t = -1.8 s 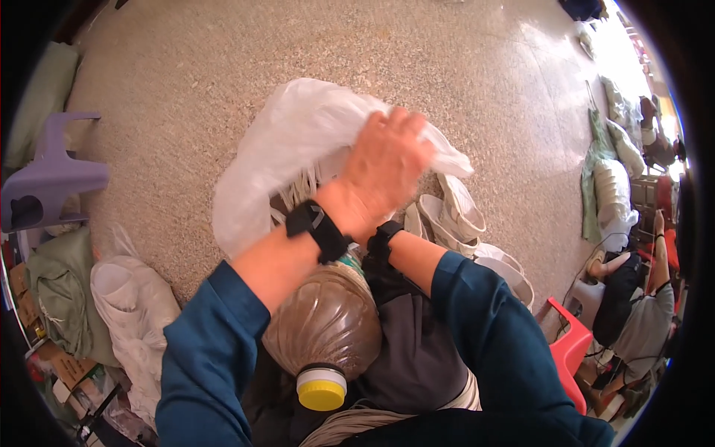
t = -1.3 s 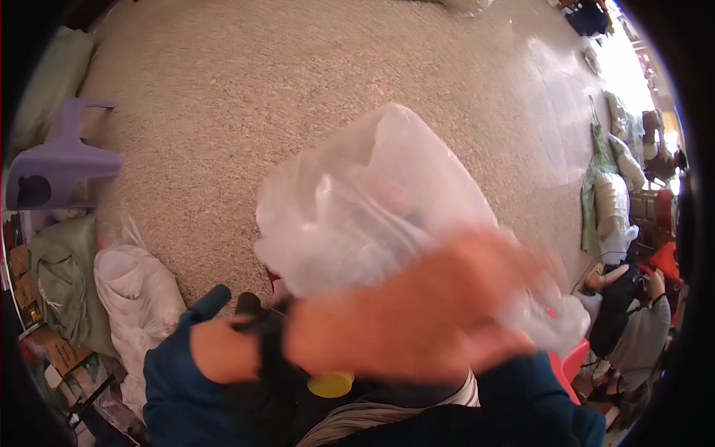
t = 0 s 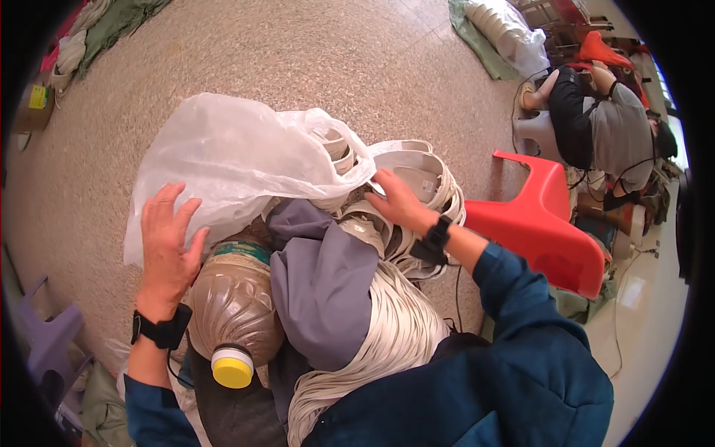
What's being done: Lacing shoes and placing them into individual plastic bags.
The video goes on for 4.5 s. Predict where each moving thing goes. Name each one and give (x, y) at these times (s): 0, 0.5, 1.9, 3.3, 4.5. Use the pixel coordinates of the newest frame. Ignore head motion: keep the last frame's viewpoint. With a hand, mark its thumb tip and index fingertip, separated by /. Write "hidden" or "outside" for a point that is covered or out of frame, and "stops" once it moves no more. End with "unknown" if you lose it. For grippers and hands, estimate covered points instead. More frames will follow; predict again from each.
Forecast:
translucent white plastic bag: (246, 156) (218, 168) (205, 138) (198, 170) (159, 224)
stack of beige shoe uppers: (335, 154) (325, 155) (234, 129) (207, 190) (170, 261)
left hand: (196, 234)/(194, 199) (198, 230)/(201, 194) (247, 158)/(248, 135) (156, 245)/(136, 240) (129, 322)/(126, 319)
right hand: (366, 192)/(366, 173) (322, 193)/(320, 176) (231, 128)/(230, 112) (223, 183)/(227, 161) (253, 159)/(236, 107)

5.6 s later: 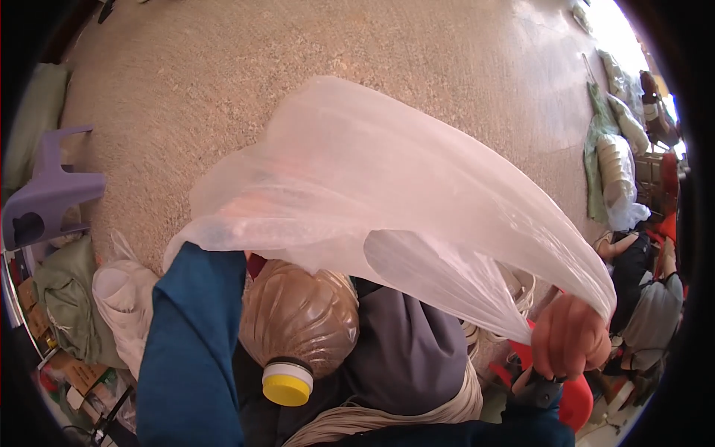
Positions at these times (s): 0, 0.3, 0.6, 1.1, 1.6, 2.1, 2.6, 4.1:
translucent white plastic bag: (369, 184) (358, 179) (347, 175) (274, 252) (256, 285) (297, 238) (298, 176) (314, 221)
left hand: (333, 177)/(338, 167) (311, 180)/(321, 167) (275, 216)/(294, 189) (199, 335)/(184, 305) (152, 286)/(123, 278) (182, 240)/(171, 238) (182, 293)/(179, 263) (209, 388)/(205, 386)
right hand: (582, 354)/(569, 376) (613, 306)/(606, 321) (617, 307)/(566, 155) (598, 357)/(556, 208) (571, 360)/(537, 271) (561, 397)/(521, 279) (555, 241)/(544, 224) (487, 299)/(487, 296)

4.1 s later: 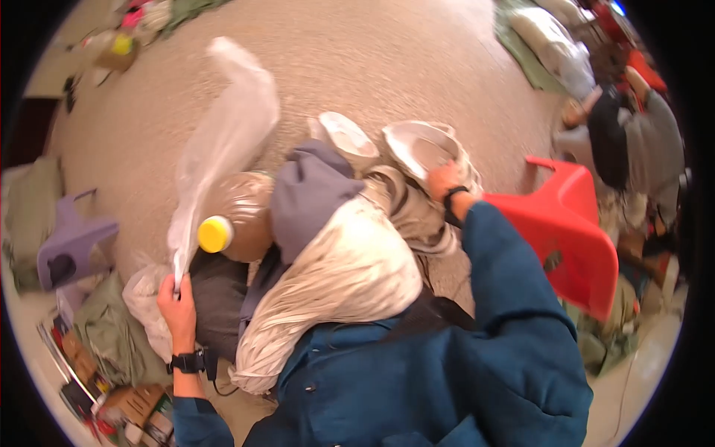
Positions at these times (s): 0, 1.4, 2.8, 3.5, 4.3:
translucent white plastic bag: (223, 140) (135, 170) (238, 125) (240, 127) (243, 134)
stack of beige shoe uppers: (422, 151) (236, 138) hidden hidden hidden
stack of laced beige shoe uppers: hidden hidden (422, 146) (422, 148) (440, 156)
left hand: (183, 276)/(183, 279) (139, 239)/(137, 209) (146, 195)/(134, 184) (155, 180)/(150, 173) (156, 183)/(151, 171)
right hand: (434, 182)/(436, 181) (202, 188)/(189, 180) (451, 168)/(444, 152) (447, 162)/(445, 163) (457, 186)/(456, 179)

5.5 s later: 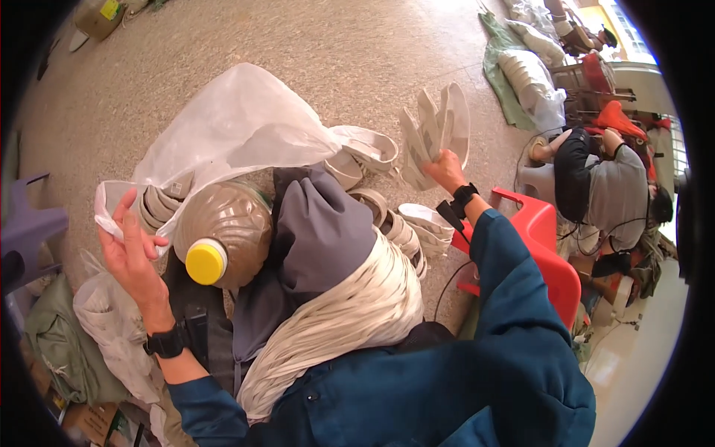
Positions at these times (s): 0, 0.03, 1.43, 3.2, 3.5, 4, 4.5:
translucent white plastic bag: (229, 134) (230, 131) (236, 130) (89, 208) (100, 190) (95, 187) (91, 185)
stack of laced beige shoe uppers: (436, 134) (433, 131) (373, 131) (191, 142) (197, 155) (167, 171) (171, 183)
left hand: (128, 213)/(118, 193) (129, 213)/(118, 193) (137, 211)/(126, 186) (95, 280)/(90, 246) (94, 278)/(89, 241) (96, 275)/(92, 238) (85, 286)/(81, 246)
right hand: (426, 164)/(431, 159) (422, 160)/(428, 155) (372, 162)/(379, 155) (210, 106)/(212, 116) (207, 115)/(211, 118) (177, 172)/(181, 134) (192, 177)/(194, 145)

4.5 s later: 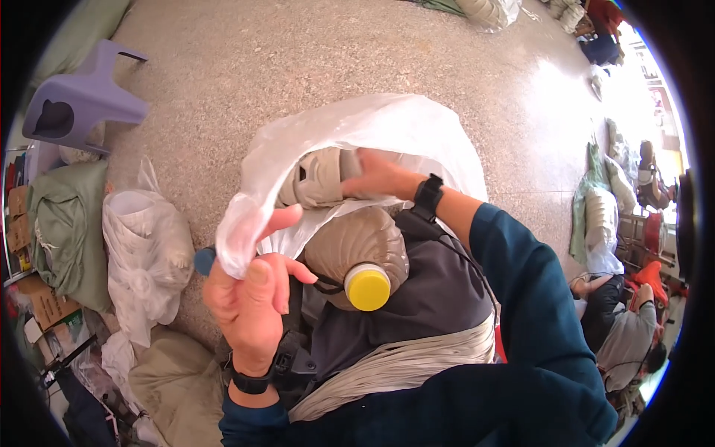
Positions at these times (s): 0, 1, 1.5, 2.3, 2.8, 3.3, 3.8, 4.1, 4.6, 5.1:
translucent white plastic bag: (346, 151) (410, 162) (403, 166) (407, 164) (416, 170) (388, 159) (396, 140) (381, 133) (375, 132) (366, 122)
small stack of laced beige shoe uppers: hidden hidden (484, 314) (510, 314) (490, 274) (471, 174) (436, 146) (422, 136) (409, 114) (406, 114)
left hand: (255, 265)/(255, 200) (229, 221)/(236, 174) (232, 180)/(215, 139) (268, 166)/(246, 127) (271, 209)/(265, 153) (273, 220)/(287, 171) (276, 231)/(289, 178) (280, 238)/(290, 183) (261, 241)/(270, 185) (284, 248)/(296, 197)
right hand: (342, 180)/(351, 148) (418, 215)/(407, 203) (497, 323)/(497, 316) (501, 328)/(503, 321) (515, 258)/(487, 233) (473, 155)/(467, 155) (445, 144)/(447, 141) (425, 118)/(428, 119) (416, 114)/(417, 106) (409, 105)/(414, 99)

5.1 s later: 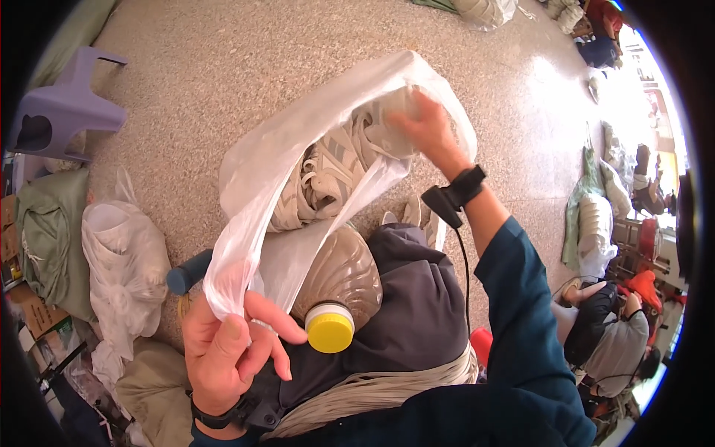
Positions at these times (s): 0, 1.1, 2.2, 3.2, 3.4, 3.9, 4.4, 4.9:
translucent white plastic bag: (324, 151) (330, 151) (315, 154) (308, 210) (350, 203) (331, 176) (338, 216) (343, 188)
small stack of laced beige shoe uppers: (391, 123) (389, 163) (372, 159) (344, 165) stops
left hand: (223, 315)/(240, 246) (189, 333)/(210, 292) (190, 341)/(198, 294) (296, 221)/(312, 197) (400, 233)/(398, 221) (367, 189)/(361, 180) (146, 263)/(139, 245) (130, 308)/(132, 276)
right hand: (394, 113)/(400, 106) (390, 153)/(397, 149) (363, 163)/(362, 161) (459, 275)/(428, 213) (456, 357)/(413, 274) (502, 353)/(471, 287) (539, 330)/(515, 287) (541, 263)/(532, 236)

